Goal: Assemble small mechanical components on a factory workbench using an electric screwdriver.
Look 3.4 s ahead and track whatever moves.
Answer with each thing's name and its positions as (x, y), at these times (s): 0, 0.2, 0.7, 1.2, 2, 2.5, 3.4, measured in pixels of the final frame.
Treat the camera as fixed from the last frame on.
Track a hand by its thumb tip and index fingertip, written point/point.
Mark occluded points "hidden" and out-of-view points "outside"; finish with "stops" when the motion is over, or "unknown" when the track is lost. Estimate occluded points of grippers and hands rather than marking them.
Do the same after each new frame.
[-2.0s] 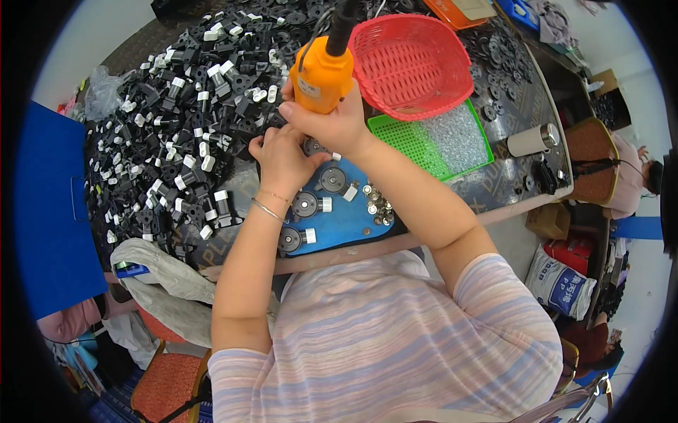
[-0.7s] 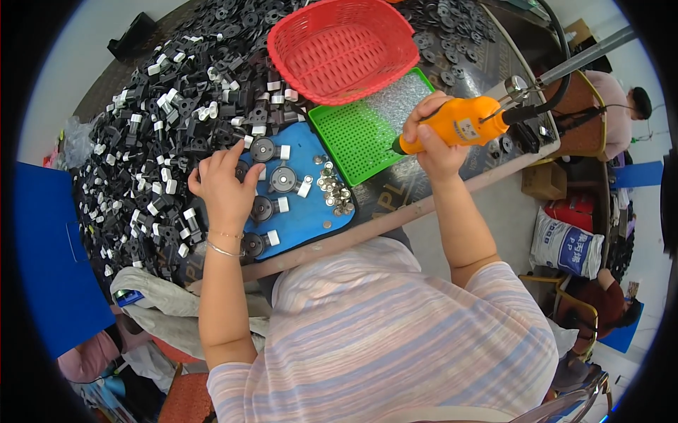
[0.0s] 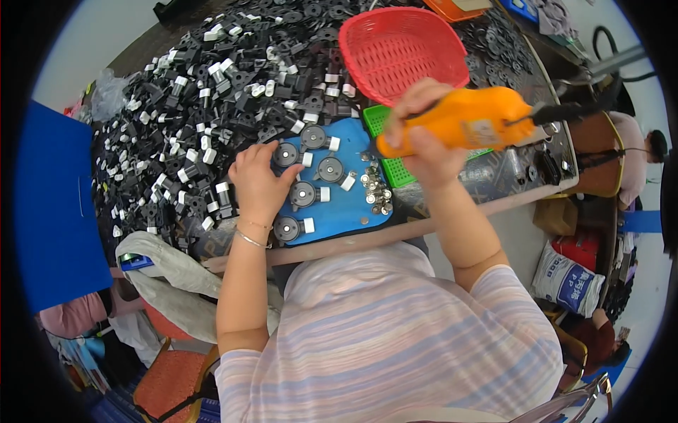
orange electric screwdriver: (464, 119) (360, 101) (303, 98) (458, 109) (502, 147) (509, 143) (286, 123)
left hand: (297, 169)/(275, 143) (299, 164)/(279, 143) (299, 164)/(282, 148) (296, 166)/(279, 146) (287, 172)/(268, 148) (286, 184)/(266, 158) (284, 191)/(271, 165)
right hand: (408, 134)/(413, 105) (300, 133)/(309, 104) (264, 139)/(267, 112) (381, 135)/(391, 104) (465, 142)/(475, 128) (474, 138)/(483, 124) (247, 168)/(246, 140)

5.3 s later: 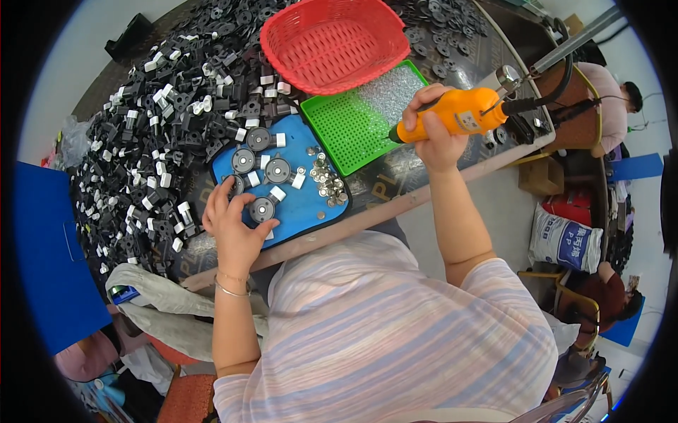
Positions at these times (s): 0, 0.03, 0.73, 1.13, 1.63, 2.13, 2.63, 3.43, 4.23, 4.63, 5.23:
orange electric screwdriver: (458, 114) (457, 114) (455, 112) (454, 110) (455, 108) (453, 103) (329, 143) (277, 134) (454, 104) (452, 103) (446, 108)
right hand: (422, 115)/(429, 96) (420, 115)/(428, 96) (416, 110)/(425, 98) (416, 108)/(424, 96) (419, 108)/(423, 94) (413, 104)/(421, 92) (282, 188)/(278, 153) (249, 195)/(236, 164) (417, 103)/(424, 89) (416, 103)/(420, 89) (434, 117)/(413, 92)

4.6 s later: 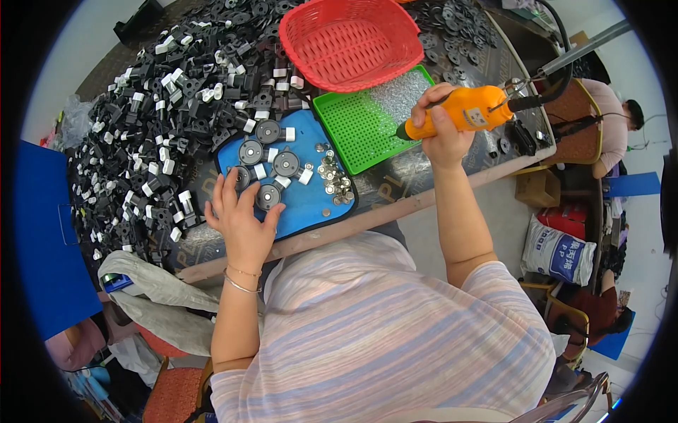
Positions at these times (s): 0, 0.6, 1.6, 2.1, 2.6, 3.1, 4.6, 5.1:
orange electric screwdriver: (465, 111) (464, 116) (244, 202) (249, 151) (417, 120) (502, 131) (482, 145) (474, 138)
round gray component with white tab: (285, 164) (285, 164) (285, 164) (285, 164) (285, 164) (285, 164) (287, 164) (299, 173)
right hand: (430, 108)/(436, 95) (453, 123)/(433, 97) (213, 249)/(206, 226) (231, 208)/(215, 178) (420, 140)/(375, 114) (498, 142)/(473, 111) (462, 166)/(437, 133) (454, 156)/(430, 127)

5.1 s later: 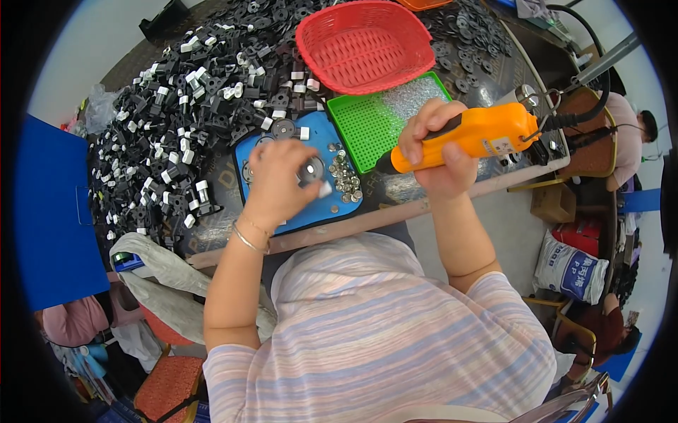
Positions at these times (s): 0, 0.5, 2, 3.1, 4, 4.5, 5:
orange electric screwdriver: (472, 135) (458, 133) (460, 104) (459, 123) (446, 142) (440, 140) (375, 163)
round gray component with white tab: (310, 170) (321, 194) stops
left hand: (315, 188)/(315, 161) (331, 211)/(315, 178) (333, 212)/(316, 185) (349, 191)/(329, 178) (329, 186)/(323, 181) (334, 199)/(322, 173) (331, 206)/(319, 180)
right hand: (452, 152)/(431, 125) (427, 155)/(408, 127) (416, 106)/(422, 94) (441, 134)/(417, 108) (429, 164)/(405, 127) (422, 164)/(393, 131) (322, 202)/(321, 173)

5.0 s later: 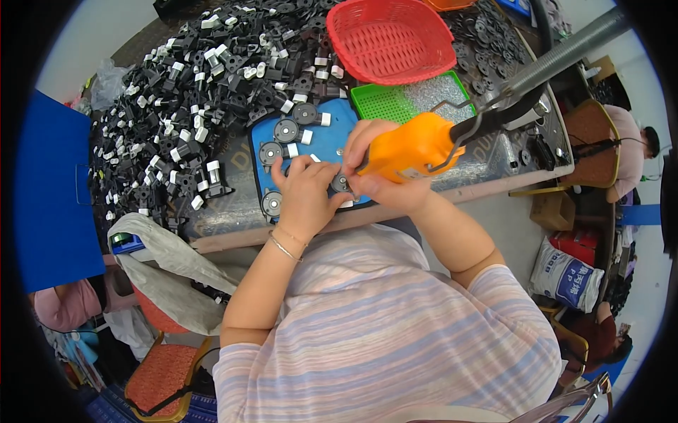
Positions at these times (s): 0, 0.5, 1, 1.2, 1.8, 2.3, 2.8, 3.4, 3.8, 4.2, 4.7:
orange electric screwdriver: (411, 149) (393, 137) (485, 114) (477, 115) (490, 111) (359, 94) (314, 114) (335, 95) (353, 106) (359, 114) (360, 118)
round gray component with white tab: (341, 183) (340, 184) (340, 169) (340, 162) stops
left hand: (348, 195)/(337, 168) (346, 194)/(337, 175) (347, 188)/(335, 160) (345, 179)/(333, 149) (288, 169)/(265, 139) (287, 174)/(273, 144) (311, 191)/(299, 166) (310, 192)/(297, 169) (311, 189)/(301, 176) (306, 187)/(295, 185) (308, 191)/(294, 185)
right hand: (355, 185)/(355, 155) (348, 182)/(345, 155) (446, 115)/(446, 102) (439, 120)/(438, 105) (455, 115)/(450, 100) (305, 132)/(302, 109) (266, 159)/(269, 138) (274, 153)/(268, 127) (305, 149)/(294, 124) (313, 157)/(298, 130) (312, 164)/(294, 136)

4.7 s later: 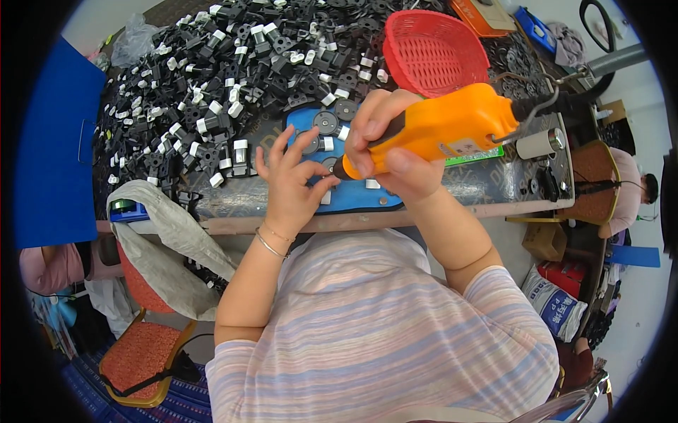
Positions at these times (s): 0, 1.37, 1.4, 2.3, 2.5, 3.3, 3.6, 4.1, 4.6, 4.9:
orange electric screwdriver: (442, 128) (520, 127) (523, 127) (518, 130) (518, 129) (359, 78) (334, 76) (349, 64) (532, 136) (526, 135)
round gray component with white tab: (331, 167) (330, 170) (331, 169) (351, 168) stops
round gray component with white tab: (309, 145) (309, 145) (309, 145) (309, 145) (309, 145) (308, 144) (308, 144) (310, 143) (313, 160) (315, 160)
left hand: (336, 186)/(324, 178) (336, 186)/(324, 163) (337, 185)/(324, 163) (317, 169)/(296, 134) (302, 164)/(280, 130) (316, 160)/(303, 133) (319, 160)/(304, 136) (316, 159)/(303, 132) (312, 178)/(304, 149) (310, 180)/(301, 151)
right hand: (392, 160)/(370, 129) (478, 131)/(475, 110) (485, 125)/(485, 109) (492, 121)/(494, 114) (492, 120)/(494, 113) (301, 106)/(305, 85) (288, 101)/(291, 89) (306, 93)/(306, 71) (509, 124)/(511, 116) (501, 124)/(504, 115)

